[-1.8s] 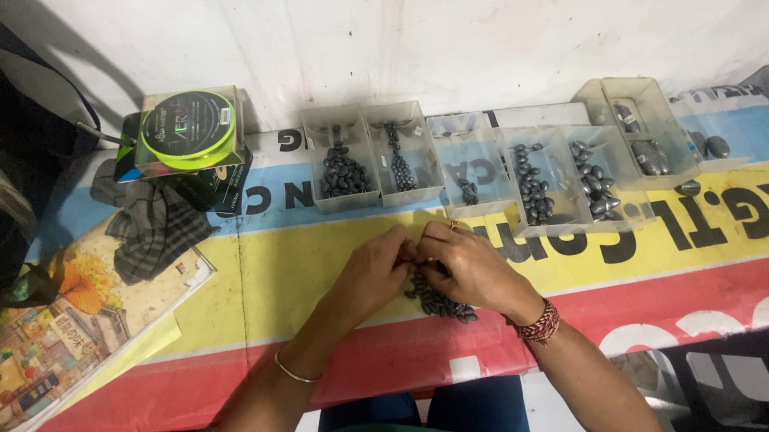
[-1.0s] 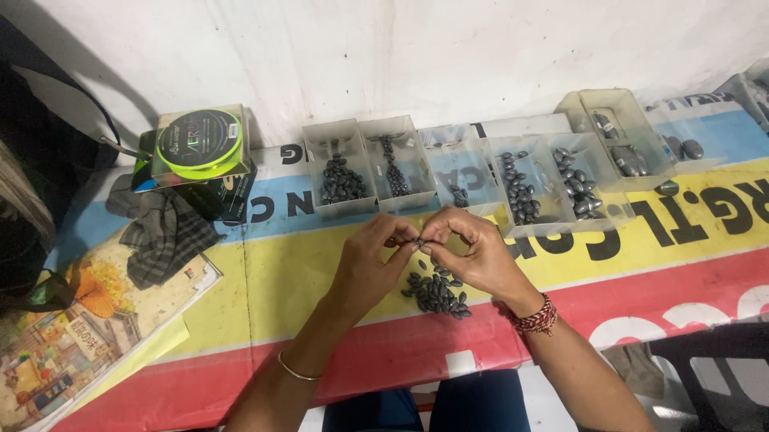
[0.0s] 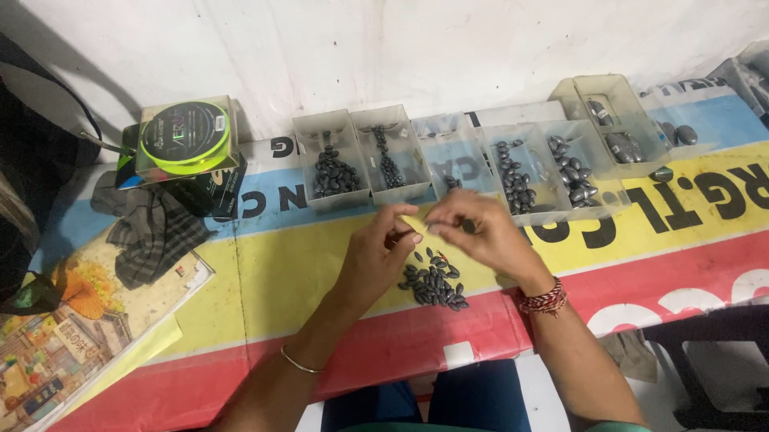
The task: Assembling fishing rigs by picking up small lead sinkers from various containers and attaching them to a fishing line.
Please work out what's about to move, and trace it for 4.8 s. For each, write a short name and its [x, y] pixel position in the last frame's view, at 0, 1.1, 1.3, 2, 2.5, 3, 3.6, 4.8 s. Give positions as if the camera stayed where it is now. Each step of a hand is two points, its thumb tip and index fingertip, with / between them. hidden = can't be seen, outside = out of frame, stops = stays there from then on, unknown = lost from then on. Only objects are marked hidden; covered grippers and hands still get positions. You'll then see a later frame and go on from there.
left hand: [415, 234]/[413, 210] [407, 231]/[414, 226] [407, 230]/[414, 222] [410, 227]/[412, 212] [410, 229]/[414, 223] [416, 237]/[416, 226] [402, 262]/[413, 264] [414, 233]/[418, 217]
right hand: [433, 230]/[422, 221] [423, 233]/[420, 229] [425, 239]/[418, 230] [456, 207]/[452, 195] [456, 198]/[450, 188] [451, 206]/[449, 197] [443, 259]/[430, 259] [475, 179]/[473, 166]

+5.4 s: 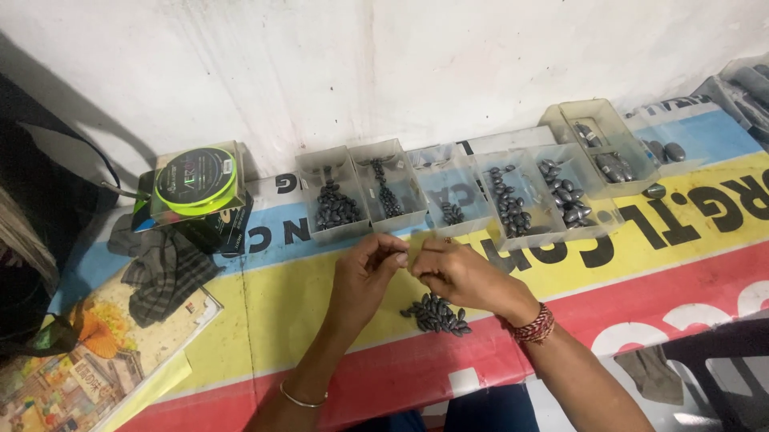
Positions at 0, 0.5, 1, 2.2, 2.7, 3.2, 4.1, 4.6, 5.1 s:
small oval lead sinker: [405, 253] [420, 260] [466, 213] hidden hidden hidden hidden hidden hidden
left hand: [401, 253]/[406, 247] [414, 260]/[416, 243] [403, 258]/[406, 243] [422, 295]/[426, 289] [418, 286]/[418, 282] [411, 279]/[413, 276] [410, 265]/[412, 260] [415, 269]/[420, 264] [416, 269]/[423, 257]
right hand: [421, 276]/[417, 279] [431, 261]/[424, 251] [463, 211]/[464, 202] [461, 209]/[457, 200] unknown

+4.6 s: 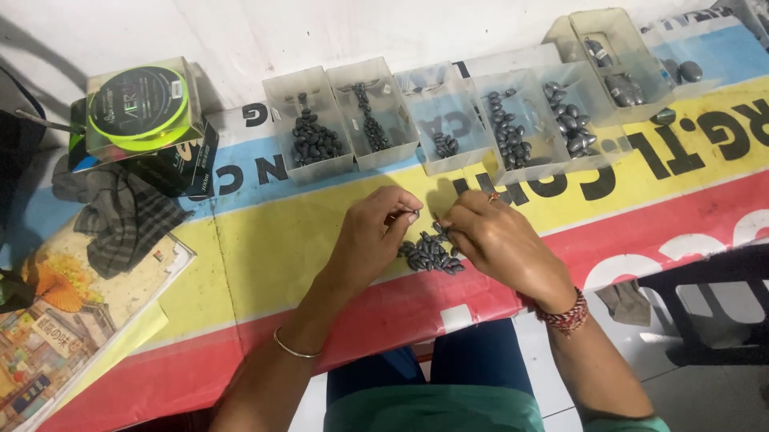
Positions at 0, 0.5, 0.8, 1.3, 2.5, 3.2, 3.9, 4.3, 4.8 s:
small oval lead sinker: [416, 214] [419, 211] [425, 209] [458, 139] hidden hidden hidden hidden hidden
small oval lead sinker: hidden hidden hidden [403, 198] [422, 210] hidden hidden hidden hidden
left hand: [413, 210]/[419, 203] [415, 209]/[423, 195] [416, 210]/[425, 197] [399, 200]/[405, 188] [418, 212]/[422, 192] [401, 201]/[406, 184] [401, 205]/[409, 194] [406, 203]/[414, 187] [407, 203]/[412, 179]
right hand: [453, 234]/[450, 234] [446, 226]/[444, 219] [430, 218]/[432, 212] [461, 143]/[462, 135] [429, 216]/[424, 208] [441, 168]/[435, 163] [431, 231]/[423, 232] [429, 211]/[423, 207] [434, 199]/[426, 186]

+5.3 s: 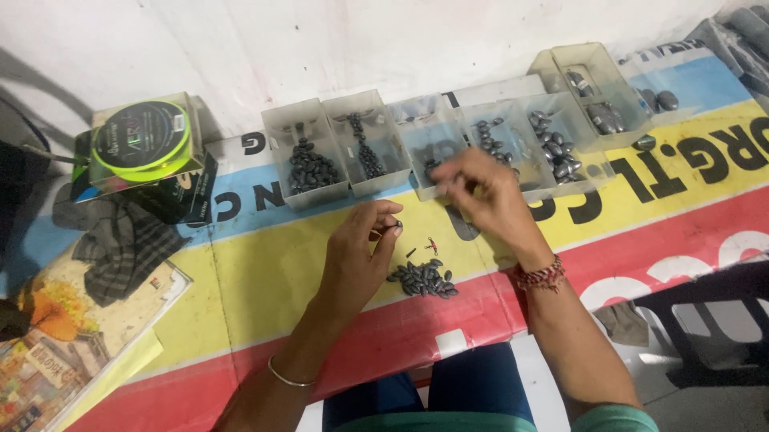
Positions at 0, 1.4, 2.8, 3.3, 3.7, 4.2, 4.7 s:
left hand: [395, 227]/[398, 207] [407, 240]/[400, 245] [406, 231]/[409, 209] [397, 272]/[401, 261] [401, 266]/[404, 263] [405, 229]/[408, 241] [402, 225]/[400, 238]
right hand: [437, 187]/[430, 172] [435, 245]/[427, 243] [445, 176]/[440, 174] [439, 258]/[430, 256] [432, 254]/[413, 248] [449, 165]/[453, 159] [409, 241]/[405, 228]

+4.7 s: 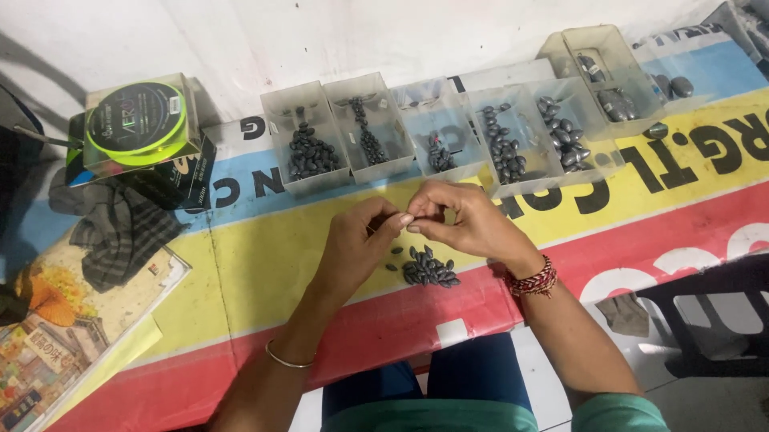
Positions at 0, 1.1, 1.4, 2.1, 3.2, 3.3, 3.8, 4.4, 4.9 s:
left hand: [406, 214]/[403, 228] [395, 212]/[400, 202] [401, 212]/[398, 189] [411, 249]/[412, 247] [398, 213]/[399, 204] [398, 213]/[394, 204] [409, 251]/[410, 235] [395, 272]/[408, 264] [405, 217]/[389, 195]
right hand: [413, 230]/[408, 217] [434, 183]/[427, 172] [412, 222]/[403, 210] [440, 253]/[431, 252] [425, 211]/[408, 192] [414, 222]/[395, 196] [453, 155]/[455, 148] [426, 219]/[424, 216] [414, 228]/[407, 217]

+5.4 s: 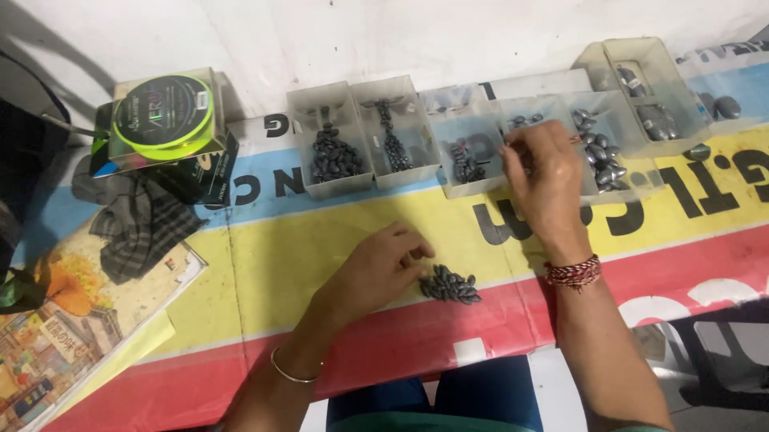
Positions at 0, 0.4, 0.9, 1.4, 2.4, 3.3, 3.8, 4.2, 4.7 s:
small oval lead sinker: hidden hidden hidden hidden hidden [424, 226] [428, 232] [424, 233] [434, 251]
left hand: [425, 270]/[428, 256] [419, 270]/[419, 264] [418, 250]/[424, 249] [426, 262]/[431, 258] [439, 246]/[440, 244] [424, 225]/[432, 215] [426, 233]/[436, 219] [420, 232]/[431, 218] [432, 252]/[439, 240]
right hand: [501, 143]/[508, 139] [453, 254]/[437, 256] [455, 270]/[450, 267] [487, 164]/[495, 160] [473, 186]/[470, 173] [444, 255]/[437, 254] [479, 180]/[479, 174] [473, 218]/[466, 213] [481, 183]/[474, 181]

